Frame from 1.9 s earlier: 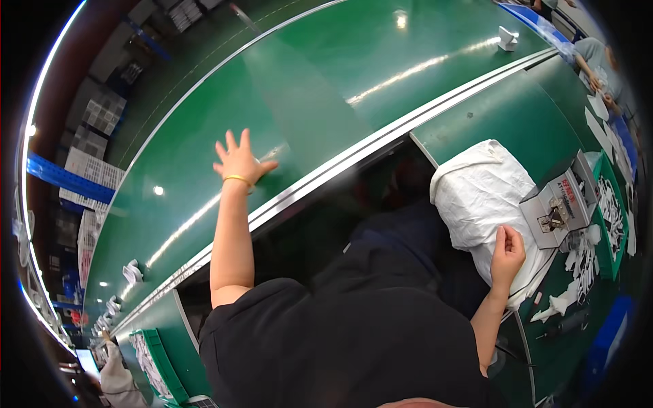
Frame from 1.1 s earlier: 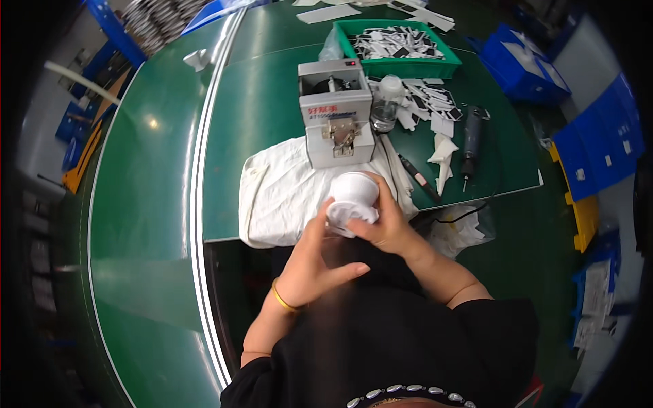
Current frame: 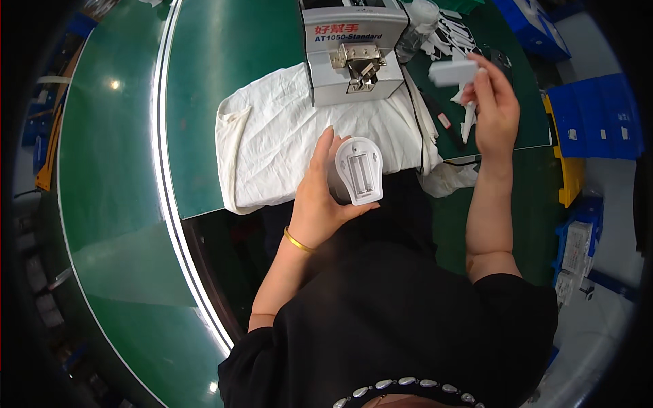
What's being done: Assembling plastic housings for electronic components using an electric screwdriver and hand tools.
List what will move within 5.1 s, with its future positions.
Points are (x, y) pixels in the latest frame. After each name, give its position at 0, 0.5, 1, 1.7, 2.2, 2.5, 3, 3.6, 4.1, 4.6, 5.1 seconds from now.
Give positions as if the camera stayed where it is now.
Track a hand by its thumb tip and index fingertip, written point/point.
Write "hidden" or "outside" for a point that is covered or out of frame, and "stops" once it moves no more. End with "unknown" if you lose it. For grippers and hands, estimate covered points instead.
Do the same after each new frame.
dark electric screwdriver: (499, 90) (499, 90) (499, 90) (499, 90) (497, 84) (496, 88) outside outside (474, 77) (464, 82) (465, 79)
white battery cover: (452, 72) (366, 173) (366, 190) (368, 192) (360, 171) (362, 173) (365, 175) (372, 176) stops
left hand: (373, 205)/(327, 128) (374, 204)/(330, 126) (371, 215)/(341, 141) (367, 190)/(334, 140) (370, 195)/(339, 129) (370, 195)/(342, 134) (373, 195)/(338, 133) (369, 196)/(379, 158) stops
right hand: (469, 77)/(469, 58) (373, 160)/(364, 147) (370, 171)/(367, 130) (373, 178)/(361, 144) (490, 71)/(509, 70) (490, 80)/(491, 79) (449, 1)/outside outside (397, 85)/(414, 27) (374, 101)/(394, 50) (372, 103)/(391, 53)

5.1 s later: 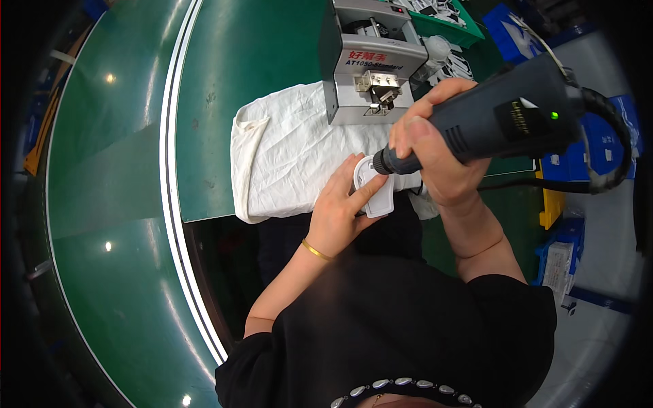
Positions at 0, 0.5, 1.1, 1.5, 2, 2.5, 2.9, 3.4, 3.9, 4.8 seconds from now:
white plastic housing: (373, 187) (375, 185) (387, 182) (381, 186) (379, 187) (375, 188) (374, 187) (375, 186) (373, 183) (371, 183)
dark electric screwdriver: (482, 116) (499, 104) (492, 119) stops
white battery cover: (377, 198) (373, 189) (366, 191) (366, 190) (370, 191) (370, 188) (373, 186) (377, 187) (376, 185) (371, 192)
small white wiping cloth: (463, 127) (463, 127) (459, 130) (470, 100) (443, 60) (460, 105) (402, 226) (398, 232) (401, 230) (392, 208)
left hand: (372, 213)/(385, 175) (374, 212)/(362, 153) (372, 212)/(342, 146) (371, 210)/(344, 146) (374, 210)/(349, 146) (375, 209)/(345, 142) (378, 205)/(347, 140) (380, 205)/(351, 142) (381, 206)/(352, 141) (376, 207)/(347, 147)
right hand: (406, 127)/(425, 88) (485, 86)/(491, 89) (457, 108)/(464, 109) (466, 68)/(462, 61) (448, 54)/(436, 42) (461, 76)/(449, 63) (389, 218)/(387, 210) (387, 208)/(391, 206) (391, 207)/(392, 200) (381, 186)/(382, 181)

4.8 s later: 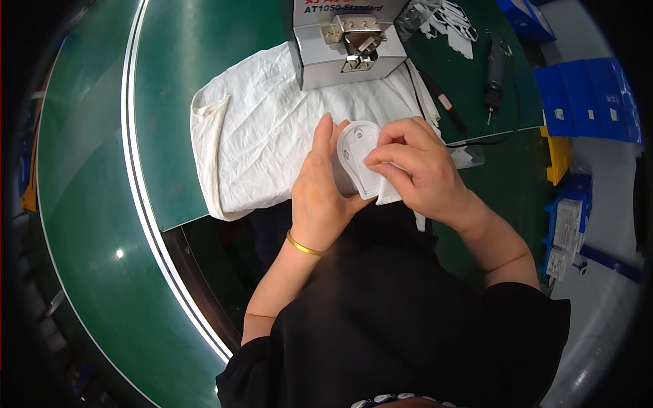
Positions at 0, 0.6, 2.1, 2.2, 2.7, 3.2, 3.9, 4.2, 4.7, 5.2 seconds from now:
white plastic housing: (359, 158) (362, 159) (337, 184) (314, 185) (96, 142) (89, 105) stops
white plastic housing: hidden hidden outside outside outside outside (213, 322) (432, 154) (378, 166) (396, 168)
small white wiping cloth: (392, 186) (389, 167) (431, 73) stops
left hand: (372, 183)/(324, 115) (378, 186)/(323, 113) (292, 190)/(282, 152) (275, 188)/(273, 150) (114, 137)/(94, 161) (154, 353)/(145, 368) (167, 221)/(158, 173) (400, 184)/(355, 111) (360, 177)/(321, 113) (355, 189)/(327, 132)
right hand: (375, 159)/(375, 152) (375, 155)/(375, 147) (340, 202)/(327, 133) (326, 211)/(311, 131) (317, 137)/(311, 113) (323, 123)/(314, 104) (320, 228)/(319, 155) (420, 152)/(414, 101) (425, 1)/outside (344, 3)/outside

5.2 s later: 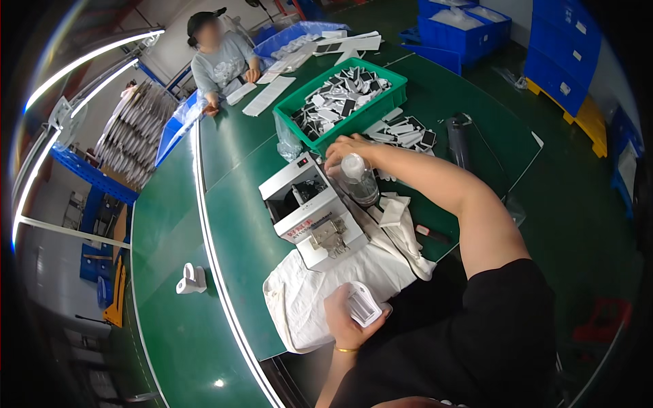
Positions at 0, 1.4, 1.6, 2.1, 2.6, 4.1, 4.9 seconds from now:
right hand: (334, 178)/(329, 170) (383, 131)/(386, 121) (380, 132)/(384, 116) (388, 132)/(390, 133) (390, 124)/(393, 116) (353, 160)/(358, 149) (354, 132)/(351, 119)

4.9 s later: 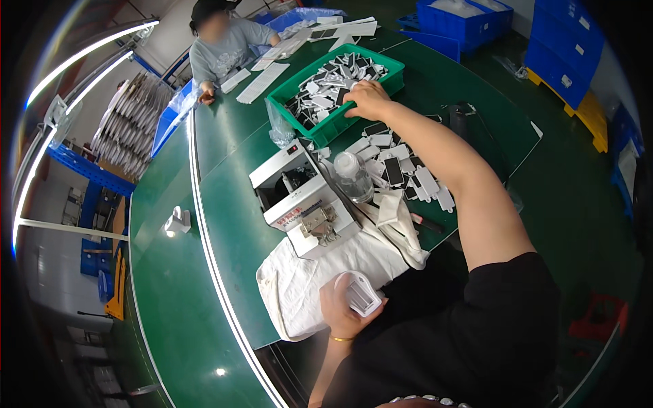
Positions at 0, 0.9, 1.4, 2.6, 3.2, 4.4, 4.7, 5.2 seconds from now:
green bin of battery covers: (336, 90) (351, 100) stops
handful of battery covers: hidden hidden hidden (389, 118) (399, 133) hidden hidden hidden
left hand: (380, 298)/(347, 275) (382, 301)/(344, 277) (384, 300)/(345, 278) (383, 295)/(348, 274) (382, 297)/(347, 275) (383, 295)/(343, 273) (384, 296)/(340, 273) (388, 307)/(324, 275)
right hand: (348, 118)/(345, 104) (338, 105)/(338, 74) (363, 95)/(343, 75) (390, 120)/(380, 114) (368, 105)/(363, 90) (384, 140)/(383, 136) (401, 142)/(400, 135) (446, 165)/(433, 149)

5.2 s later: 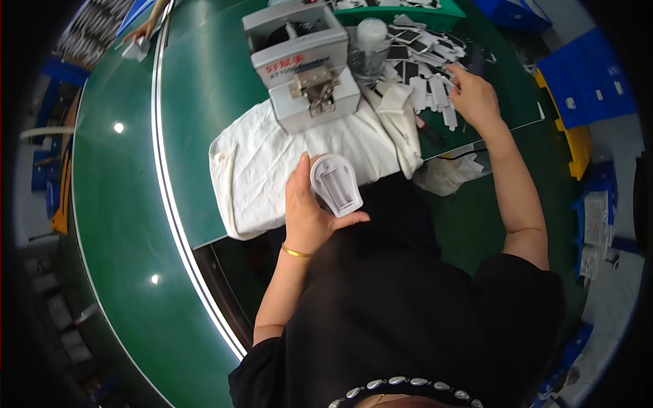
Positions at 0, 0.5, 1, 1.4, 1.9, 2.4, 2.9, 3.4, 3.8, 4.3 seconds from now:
white plastic housing: (336, 185) (333, 186) (333, 186) (338, 190) (340, 205) (337, 188) (336, 186) (336, 186) (341, 184) (345, 182)
dark electric screwdriver: (475, 61) (475, 61) (475, 61) (475, 61) (475, 61) (475, 61) (476, 85) (356, 1) (272, 41) (340, 62)
white battery cover: hidden (347, 175) (339, 190) (341, 196) (346, 219) (341, 193) (340, 191) (339, 191) (344, 189) (350, 191)
left hand: (362, 214)/(301, 155) (355, 213)/(291, 158) (356, 213)/(296, 156) (357, 216)/(300, 161) (337, 214)/(299, 168) (357, 214)/(307, 161) (358, 211)/(307, 158) (355, 210)/(310, 159) (358, 209)/(320, 162) (357, 210)/(349, 170)
right hand: (454, 89)/(445, 68) (353, 172)/(340, 153) (343, 185)/(329, 167) (343, 188)/(329, 151) (345, 211)/(332, 174) (376, 142)/(368, 120) (468, 66)/(470, 70) (349, 7)/outside (270, 49)/outside (312, 81)/(309, 17)

